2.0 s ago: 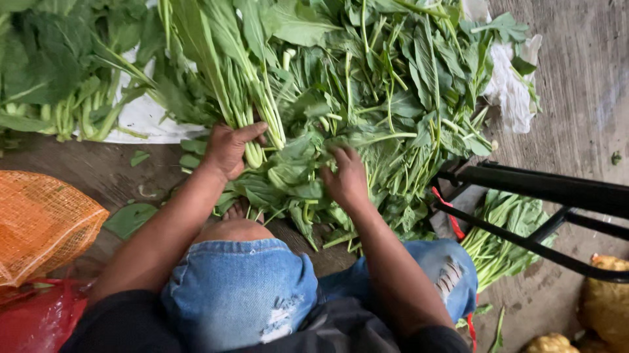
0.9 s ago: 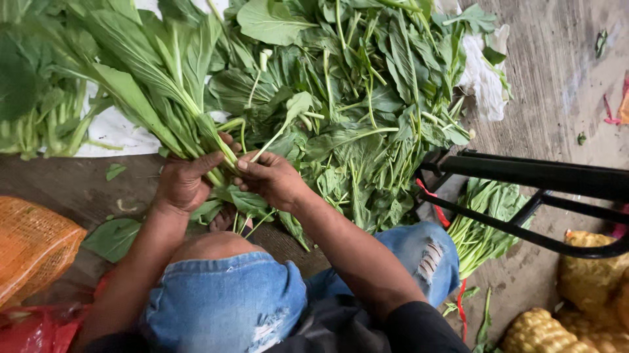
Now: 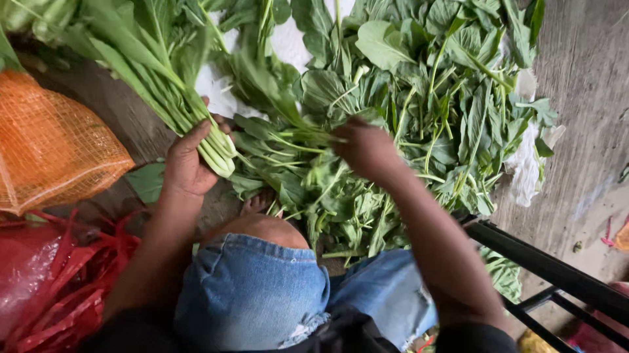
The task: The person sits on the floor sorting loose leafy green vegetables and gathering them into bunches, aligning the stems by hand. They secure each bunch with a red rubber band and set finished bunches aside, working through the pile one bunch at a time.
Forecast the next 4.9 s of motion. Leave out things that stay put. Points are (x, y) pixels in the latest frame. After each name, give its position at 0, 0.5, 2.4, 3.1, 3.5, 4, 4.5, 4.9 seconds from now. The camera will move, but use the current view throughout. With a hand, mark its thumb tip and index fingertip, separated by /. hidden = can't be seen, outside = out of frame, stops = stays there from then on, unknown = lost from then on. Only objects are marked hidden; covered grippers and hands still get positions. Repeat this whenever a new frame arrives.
large bunch of leafy greens: (162, 78) (217, 98) (225, 93) (251, 110) (308, 110) (16, 139) outside outside
small leafy green stalk: (280, 103) hidden (315, 80) (273, 124) hidden hidden hidden hidden
left hand: (203, 126)/(205, 104) (248, 146)/(255, 131) (241, 128)/(256, 125) (275, 154)/(283, 156) (310, 164)/(320, 158) (88, 194)/(95, 166) outside (22, 148)/(35, 130)
right hand: (337, 147)/(335, 135) (550, 69)/(560, 47) (311, 138)/(313, 132) (275, 184)/(279, 157) (370, 129)/(366, 127) outside (233, 11)/outside (34, 109)/outside

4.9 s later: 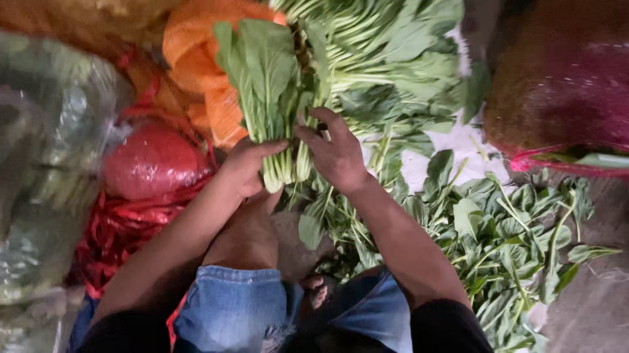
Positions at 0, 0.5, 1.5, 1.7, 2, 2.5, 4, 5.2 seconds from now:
large bunch of leafy greens: (265, 103) (255, 103) (240, 99) (253, 94) (262, 93) (279, 98) (225, 94) (215, 105)
leafy green stalk: (307, 123) (287, 114) hidden hidden hidden hidden hidden hidden
leafy green stalk: hidden hidden (393, 142) (433, 173) (576, 260) (313, 101) hidden hidden
left hand: (281, 144)/(290, 139) (272, 154)/(277, 141) (257, 148)/(266, 133) (262, 146)/(272, 130) (275, 141)/(287, 136) (291, 145)/(300, 140) (263, 137)/(266, 125) (251, 161)/(253, 146)
right hand: (313, 140)/(301, 130) (289, 142)/(279, 112) (366, 175)/(376, 173) (417, 224)/(426, 221) (568, 336)/(567, 327) (337, 172)/(335, 162) (289, 208)/(288, 203) (351, 50)/(346, 76)

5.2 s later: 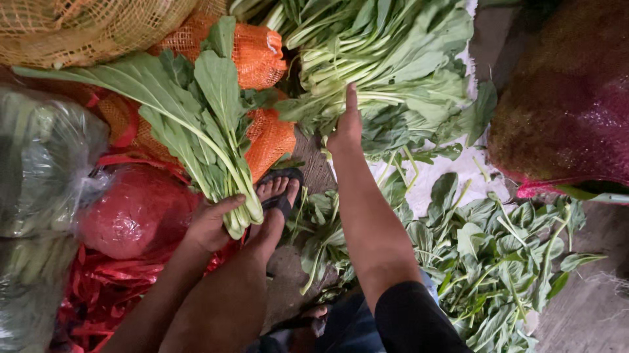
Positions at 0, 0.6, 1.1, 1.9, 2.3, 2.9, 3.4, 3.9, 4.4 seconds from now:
large bunch of leafy greens: (197, 137) (198, 139) (220, 121) (345, 133) (341, 142) stops
handful of long green stalks: (383, 96) (388, 75) (473, 130) (441, 223) (431, 232) (431, 232) (448, 230) (443, 229) (464, 235)
left hand: (241, 198)/(242, 179) (243, 201)/(247, 183) (248, 191)/(257, 171) (330, 195)/(339, 182) (328, 193)/(338, 180) (329, 196)/(340, 182) (334, 201)/(343, 189) (330, 200)/(339, 187) (330, 198)/(339, 185)
right hand: (351, 75)/(342, 97) (335, 53)/(348, 73) (453, 195)/(436, 177) (383, 253)/(417, 250) (397, 295)/(399, 291) (392, 279)/(424, 274) (411, 265)/(431, 261) (393, 258)/(414, 256) (419, 271)/(430, 264)

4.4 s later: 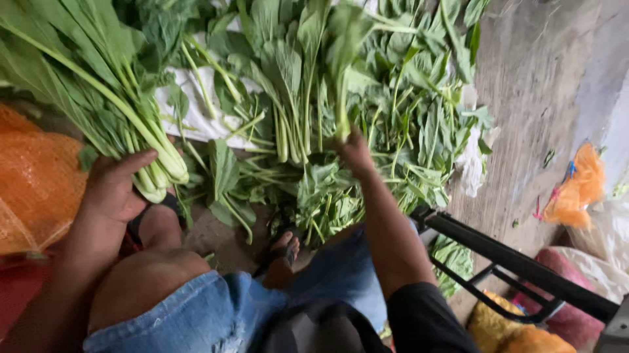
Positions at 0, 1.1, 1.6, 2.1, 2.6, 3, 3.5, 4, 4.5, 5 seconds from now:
large bunch of leafy greens: (93, 93) (106, 98) (136, 64) (192, 10) (205, 36) (221, 79) (175, 67) (182, 99) (206, 100) (209, 112)
handful of long green stalks: (344, 69) (504, 79) (438, 54) (303, 48) (289, 63) (396, 62) (529, 64) (231, 89) (240, 92) (244, 116)
left hand: (151, 155)/(154, 131) (151, 157)/(156, 127) (182, 129)/(196, 106) (236, 94)/(264, 80) (234, 106)/(259, 103) (211, 150)/(221, 138) (202, 145)/(220, 130) (214, 159)/(216, 160) (216, 166)/(225, 164) (206, 165)/(218, 166)
right hand: (326, 138)/(337, 121) (487, 154)/(467, 134) (448, 158)/(416, 134) (336, 152)/(305, 130) (322, 161)/(291, 147) (448, 148)/(419, 109) (475, 114)/(467, 113) (237, 164)/(233, 160) (228, 184)/(250, 165) (288, 150)/(294, 151)

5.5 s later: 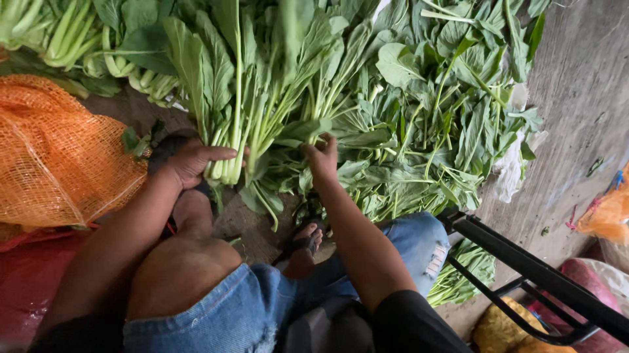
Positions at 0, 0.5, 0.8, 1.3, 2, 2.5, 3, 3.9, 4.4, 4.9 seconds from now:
large bunch of leafy greens: (236, 93) (237, 92) (239, 91) (241, 95) (235, 100) (242, 107) (261, 105) (504, 88) (351, 225) outside
small cluster of broad-leaved greens: (329, 78) (333, 78) (403, 80) (491, 95) (311, 95) (288, 106) (294, 111) hidden hidden hidden
left hand: (233, 153)/(245, 146) (231, 155)/(230, 150) (232, 154)/(236, 145) (232, 153)/(235, 144) (243, 159)/(245, 152) (247, 163)/(247, 162) (241, 159)/(241, 156) (446, 156)/(467, 107) (338, 255)/(326, 254) outside
right hand: (300, 133)/(313, 121) (314, 131)/(318, 129) (429, 143)/(435, 136) (399, 141)/(392, 138) (278, 153)/(299, 138) (251, 162)/(268, 151) (260, 174)/(256, 161) (489, 162)/(505, 134) (363, 273)/(350, 250) outside

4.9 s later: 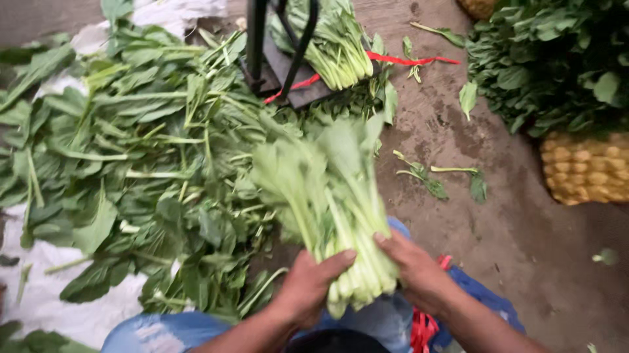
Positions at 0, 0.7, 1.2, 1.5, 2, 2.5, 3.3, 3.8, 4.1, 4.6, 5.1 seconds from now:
large bunch of leafy greens: (332, 216) (350, 3) (302, 54) (293, 59) (291, 61) (291, 65) (297, 59) (302, 51) (301, 46) (301, 46) hidden
left hand: (352, 253)/(359, 236) (356, 12)/outside (306, 89)/(282, 73) (284, 86)/(269, 84) (269, 91)/(235, 99) (261, 103)/(247, 88) (285, 107)/(264, 102) (291, 120)/(274, 111) (292, 129)/(275, 119) (186, 252)/(160, 240) outside
right hand: (378, 235)/(361, 225) (381, 8)/outside (307, 89)/(310, 75) (307, 94)/(310, 76) (304, 98)/(316, 80) (305, 93)/(317, 71) (308, 88)/(318, 70) (322, 111)/(328, 100) (330, 105)/(330, 100) (344, 164)/(338, 155) (250, 165)/(241, 153)

